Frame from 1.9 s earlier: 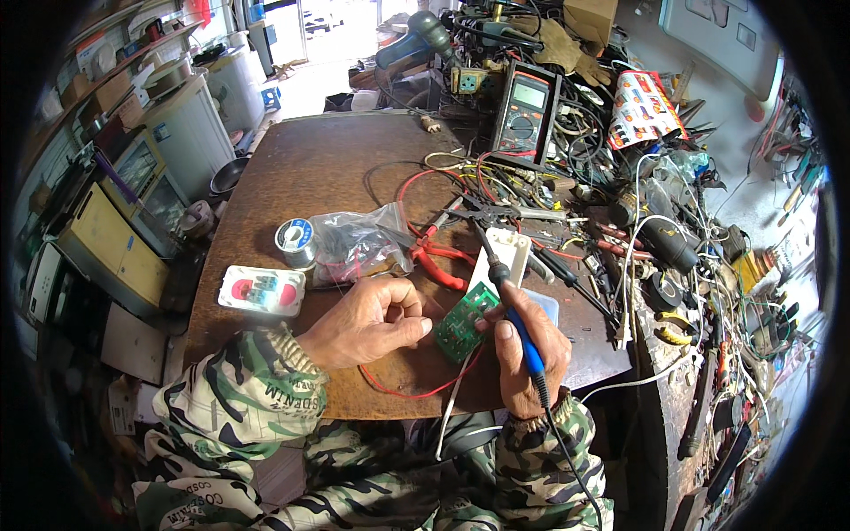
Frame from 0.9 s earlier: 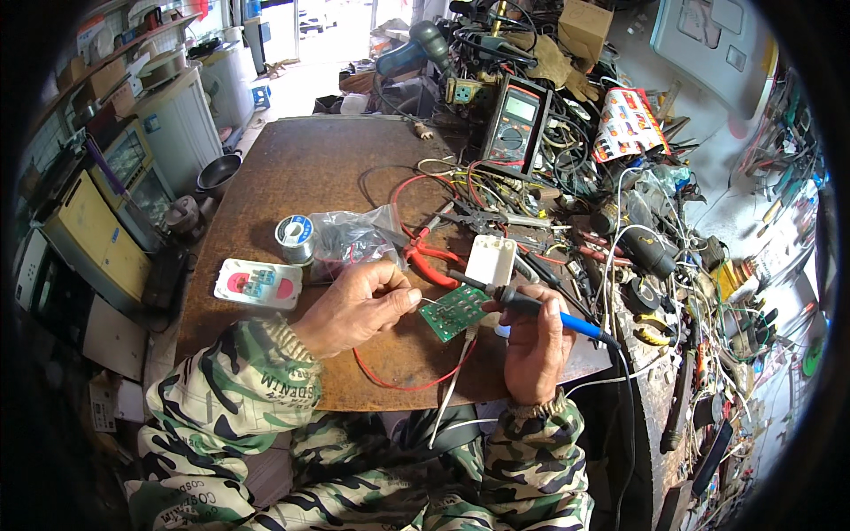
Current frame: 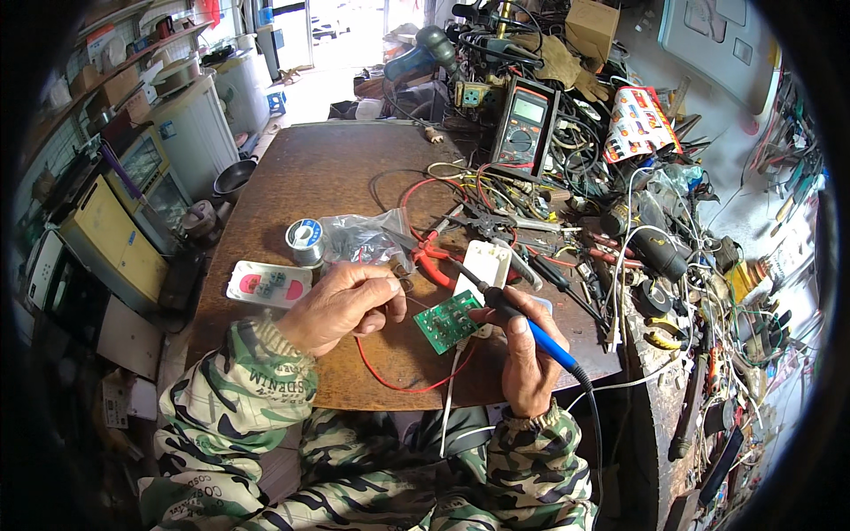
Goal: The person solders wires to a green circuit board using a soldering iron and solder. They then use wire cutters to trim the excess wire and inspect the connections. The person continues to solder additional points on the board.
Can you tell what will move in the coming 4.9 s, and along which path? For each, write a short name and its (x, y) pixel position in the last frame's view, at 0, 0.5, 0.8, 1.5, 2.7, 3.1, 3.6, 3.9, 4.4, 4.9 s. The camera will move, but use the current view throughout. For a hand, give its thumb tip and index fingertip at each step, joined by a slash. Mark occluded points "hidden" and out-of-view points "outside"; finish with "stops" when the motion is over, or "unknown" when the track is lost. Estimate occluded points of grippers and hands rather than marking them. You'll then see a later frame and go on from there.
blue-handled soldering iron: (521, 323) (514, 322) (505, 329) (492, 338) (538, 335) (536, 334) (532, 330) stops
green circuit board: (449, 321) (451, 323) (448, 324) (435, 305) (450, 311) stops
thin piece of solder wire: (417, 301) (419, 328) (422, 330) (416, 299) (425, 306) stops
left hand: (399, 286)/(399, 315) (402, 318)/(400, 333) (407, 326)/(405, 338) (405, 298)/(401, 303) (408, 311)/(407, 307) stops
right hand: (514, 322)/(507, 290) (505, 321)/(498, 292) (485, 325)/(487, 296) (470, 335)/(479, 300) (539, 325)/(530, 316) (535, 321)/(525, 316) (528, 319)/(522, 317) stops

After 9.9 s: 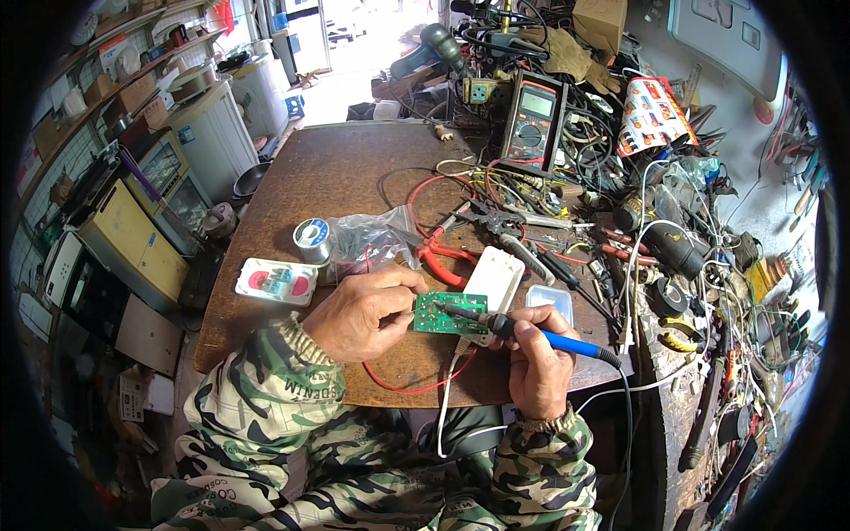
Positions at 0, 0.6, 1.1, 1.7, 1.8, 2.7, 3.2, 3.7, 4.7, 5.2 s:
thin piece of solder wire: (422, 311) (423, 311) (424, 311) (424, 308) (425, 307) (426, 309) (426, 304) (395, 295) (298, 398) (299, 389)
left hand: (412, 316)/(402, 314) (412, 317)/(399, 315) (410, 316)/(400, 316) (408, 313)/(404, 308) (409, 312)/(406, 306) (413, 313)/(410, 306) (408, 309)/(409, 299) (376, 299)/(371, 293) (279, 375)/(292, 361) (293, 407)/(300, 402)

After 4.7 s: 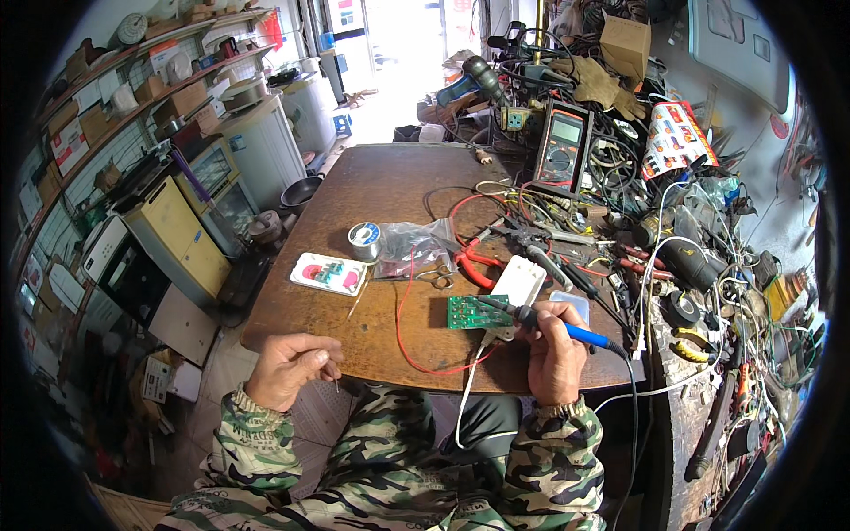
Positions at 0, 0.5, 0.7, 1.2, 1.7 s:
thin piece of solder wire: (335, 377) (337, 368) (365, 347) (444, 286) (458, 298)
left hand: (321, 353)/(334, 344) (329, 382)/(336, 380) (351, 361)/(359, 359) (429, 283)/(430, 282) (444, 291)/(447, 288)
right hand: (545, 314)/(540, 313) (541, 315)/(535, 315) (548, 316)/(541, 314) (548, 322)/(540, 315) (553, 329)/(543, 326)

